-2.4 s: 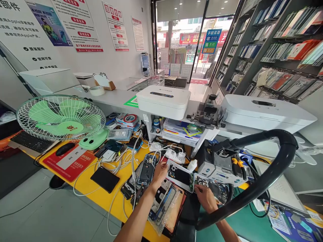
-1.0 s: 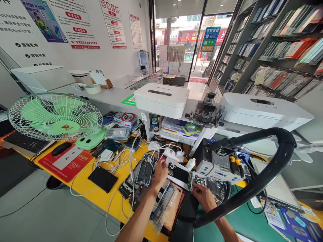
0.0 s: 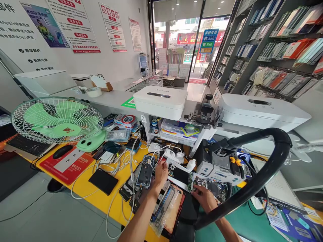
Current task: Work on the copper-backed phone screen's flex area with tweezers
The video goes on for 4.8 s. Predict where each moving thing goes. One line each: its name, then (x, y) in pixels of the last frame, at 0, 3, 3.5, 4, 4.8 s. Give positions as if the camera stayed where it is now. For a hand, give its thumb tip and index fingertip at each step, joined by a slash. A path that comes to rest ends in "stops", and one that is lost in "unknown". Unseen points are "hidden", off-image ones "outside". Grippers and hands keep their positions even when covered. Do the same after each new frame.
blue-edged disassembled phone: (146, 171) (148, 167) (142, 166) (147, 168) (142, 168)
left hand: (170, 162)/(167, 161) (150, 170)/(145, 164) (144, 168)/(140, 163) (150, 174)/(145, 167) (144, 174)/(140, 167)
right hand: (192, 190)/(192, 187) (194, 192)/(195, 188) (202, 192)/(203, 191) (202, 193)/(202, 192) (207, 197)/(207, 199)

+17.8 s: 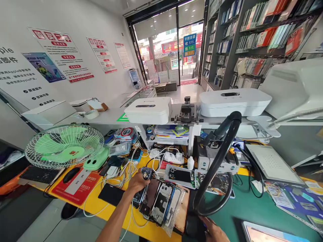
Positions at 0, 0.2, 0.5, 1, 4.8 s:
left hand: (149, 178)/(146, 174) (149, 177)/(147, 172) (151, 176)/(147, 171) (163, 228)/(160, 234) unknown

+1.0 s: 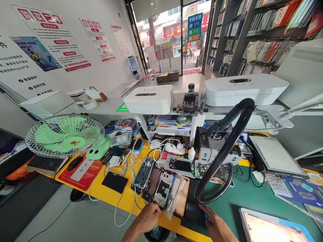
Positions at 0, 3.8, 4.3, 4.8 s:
copper-backed phone screen: (275, 230) (275, 230) (273, 233) (265, 232)
small flex part with white tab: hidden (286, 208) (289, 207) (288, 215)
right hand: (210, 227)/(198, 207) (287, 203)/(277, 196) (291, 203)/(280, 196) (287, 207)/(280, 204)

